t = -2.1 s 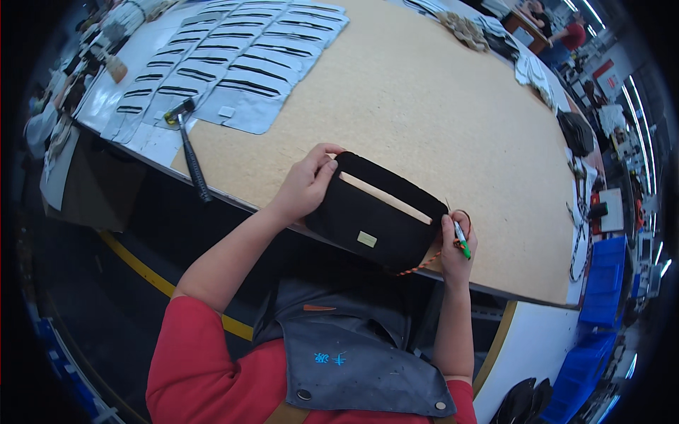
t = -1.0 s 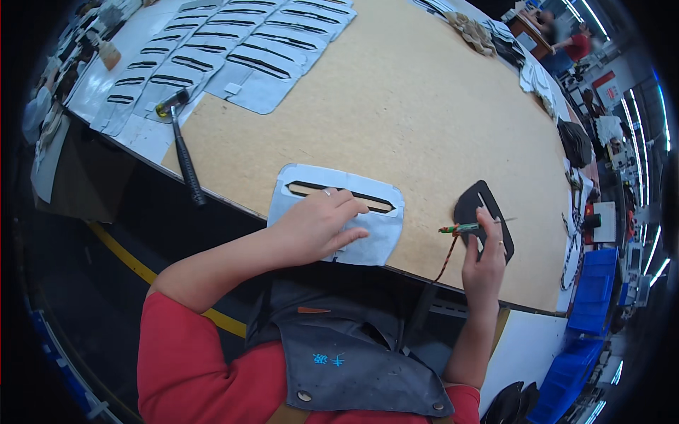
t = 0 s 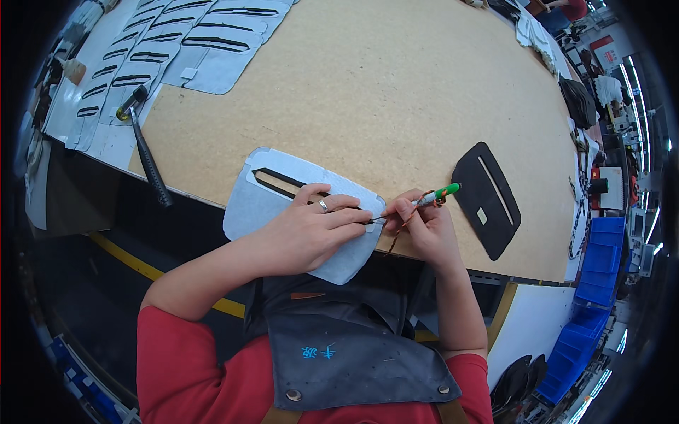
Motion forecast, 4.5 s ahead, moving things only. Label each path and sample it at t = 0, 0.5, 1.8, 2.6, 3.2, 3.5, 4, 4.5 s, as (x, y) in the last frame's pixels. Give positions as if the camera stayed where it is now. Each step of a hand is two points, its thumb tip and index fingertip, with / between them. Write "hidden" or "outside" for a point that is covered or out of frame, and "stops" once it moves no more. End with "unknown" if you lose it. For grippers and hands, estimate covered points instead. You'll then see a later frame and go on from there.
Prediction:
green-handled awl with orange cord: (428, 198) (403, 287) (408, 266) (440, 229) (425, 206) (409, 284) (418, 264) (422, 259)
left hand: (340, 240)/(357, 231) (344, 237)/(357, 229) (346, 236)/(363, 226) (341, 225)/(364, 210) (337, 239)/(356, 232) (339, 239)/(354, 232) (342, 233)/(361, 223) (341, 236)/(365, 224)
right hand: (398, 201)/(389, 211) (377, 259)/(381, 249) (385, 244)/(383, 237) (414, 222)/(398, 218) (398, 215)/(391, 219) (382, 262)/(385, 257) (387, 251)/(391, 242) (392, 248)/(392, 241)

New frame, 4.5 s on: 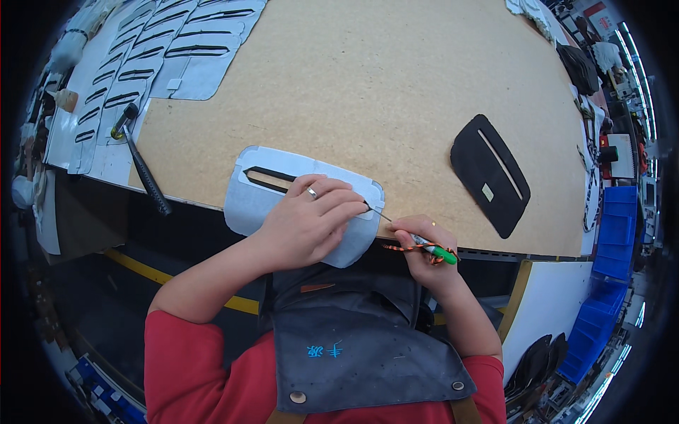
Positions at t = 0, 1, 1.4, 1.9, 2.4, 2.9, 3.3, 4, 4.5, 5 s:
black slotted panel with pale backing: (304, 205) (306, 198) (309, 203) (321, 192) (329, 192) (327, 148) (324, 156) stops
green-handled awl with orange cord: (426, 245) (381, 255) (387, 251) (409, 237) (419, 238) (462, 229) (446, 177) (428, 167) (417, 268) (425, 250)
left hand: (341, 228)/(363, 214) (343, 222)/(362, 204) (321, 204)/(332, 186) (309, 163)/(311, 142) (317, 151)/(317, 149) (325, 225)/(323, 227) (351, 209)/(357, 202) (345, 219)/(366, 213) (356, 211)/(364, 207) (351, 216)/(366, 212)
right hand: (394, 235)/(394, 228) (367, 240)/(372, 222) (376, 240)/(374, 218) (396, 225)/(399, 206) (406, 219)/(409, 200) (436, 206)/(439, 186) (416, 175)/(406, 181) (399, 175)/(393, 183) (391, 244)/(392, 237) (397, 233)/(400, 227)

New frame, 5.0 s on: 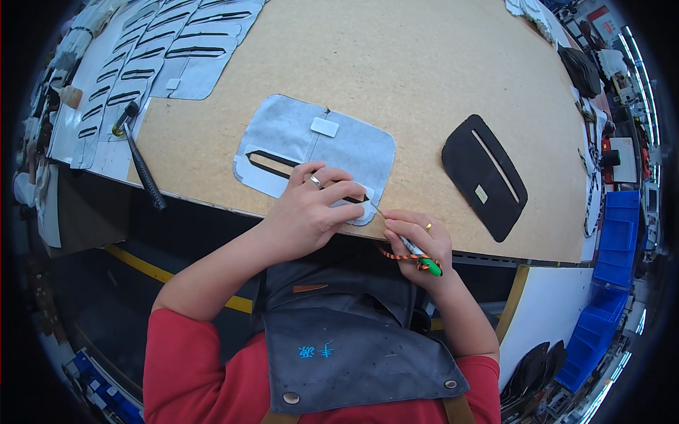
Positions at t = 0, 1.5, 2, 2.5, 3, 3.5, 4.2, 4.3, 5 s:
black slotted panel with pale backing: (315, 158) (315, 158) (337, 175) (336, 184) (335, 183) (334, 175) (323, 169) (338, 178) (328, 204)
green-handled awl with orange cord: (415, 250) (440, 226) (422, 264) (444, 190) (449, 190) (442, 189) (446, 214) (451, 222) (441, 244)
left hand: (341, 215)/(356, 210) (340, 216)/(366, 194) (277, 199)/(288, 161) (267, 136)/(277, 115) (270, 136)/(280, 115) (269, 129)/(277, 109) (354, 196)/(369, 166) (360, 199)/(365, 185) (373, 214)/(383, 199)
right hand: (387, 232)/(389, 226) (416, 205)/(407, 197) (390, 234)/(398, 228) (415, 165)/(417, 173) (423, 166)/(426, 172) (416, 168)/(419, 165) (428, 185)/(429, 166) (431, 193)/(434, 173) (412, 222)/(415, 214)

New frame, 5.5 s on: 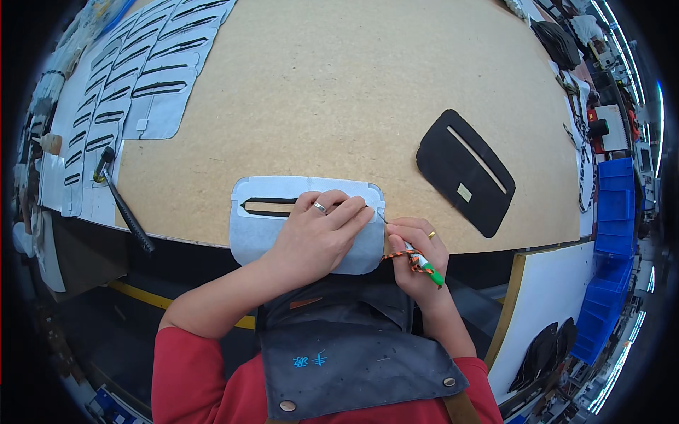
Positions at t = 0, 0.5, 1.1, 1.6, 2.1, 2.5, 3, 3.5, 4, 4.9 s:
black slotted panel with pale backing: (308, 225) (308, 224) (308, 221) (308, 223) (309, 228) (298, 203) (312, 199) (455, 154) (472, 159) (469, 167)
black slotted panel with pale backing: (156, 108) (156, 108) (156, 108) (156, 108) (156, 108) (156, 108) (156, 108) (156, 108) (159, 105) (280, 218)
green-handled awl with orange cord: (419, 261) (419, 263) (410, 264) (439, 261) (442, 250) (418, 213) (420, 199) (535, 201) (501, 222) (446, 216)
left hand: (347, 234)/(368, 213) (349, 231)/(367, 208) (345, 230)/(366, 209) (352, 233)/(361, 209) (334, 258)/(342, 242) (225, 206)/(231, 175) (232, 185)/(236, 168) (206, 153)/(210, 136) (172, 129)/(176, 122) (328, 267)/(337, 250)
right hand: (388, 237)/(390, 230) (388, 240)/(392, 231) (381, 242)/(384, 232) (410, 231)/(410, 224) (425, 225)/(416, 210) (394, 184)/(376, 182) (391, 169)/(385, 167) (521, 170)/(515, 160) (495, 197)/(497, 182) (412, 206)/(403, 198)

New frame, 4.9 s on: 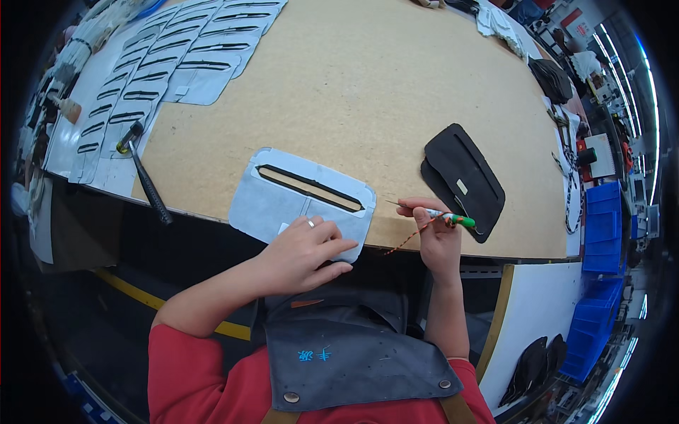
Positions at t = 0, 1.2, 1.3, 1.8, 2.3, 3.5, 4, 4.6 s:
green-handled awl with orange cord: (443, 216) (405, 262) (415, 253) (414, 250) (397, 254) (415, 201) (409, 249) (410, 235)
left hand: (337, 258)/(347, 243) (344, 224)/(351, 214) (344, 222)/(351, 213) (338, 231)/(352, 223) (340, 229)/(356, 215) (337, 232)/(355, 218) (338, 222)/(351, 213) (339, 221)/(359, 210)
right hand: (415, 206)/(407, 200) (378, 247)/(376, 240) (382, 244)/(383, 235) (382, 238)/(384, 230) (373, 235)/(373, 226) (384, 204)/(381, 206) (384, 236)/(385, 229) (387, 227)/(386, 220)

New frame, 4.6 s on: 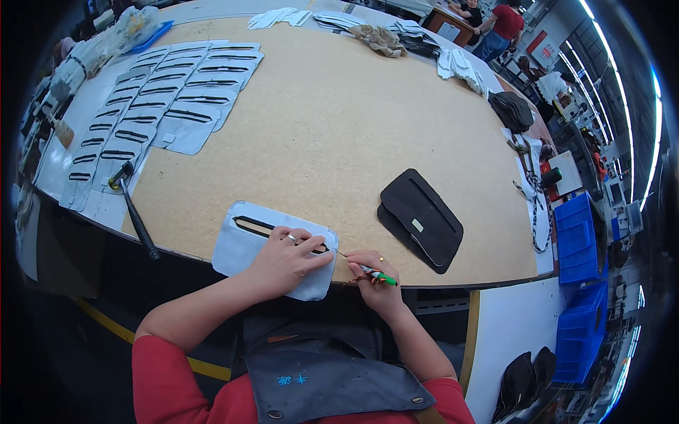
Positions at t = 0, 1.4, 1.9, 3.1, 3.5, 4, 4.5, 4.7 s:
black slotted panel with pale backing: (275, 250) (275, 217) (276, 217) (280, 235) stops
green-handled awl with orange cord: (372, 272) (388, 242) (392, 233) (367, 308) (372, 310) (370, 300) (363, 298) (364, 295)
left hand: (308, 263)/(325, 253) (245, 244)/(237, 264) (317, 255)/(319, 245) (305, 277)/(312, 272) (308, 275)/(312, 267) (307, 281)/(315, 277) (306, 286)/(318, 271) (307, 288)/(318, 272)
right hand: (351, 267)/(349, 261) (361, 237)/(354, 236) (369, 228)/(360, 231) (339, 298)/(340, 290) (342, 300)/(342, 291) (343, 290)/(343, 283) (336, 288)/(337, 281) (337, 285)/(338, 278)

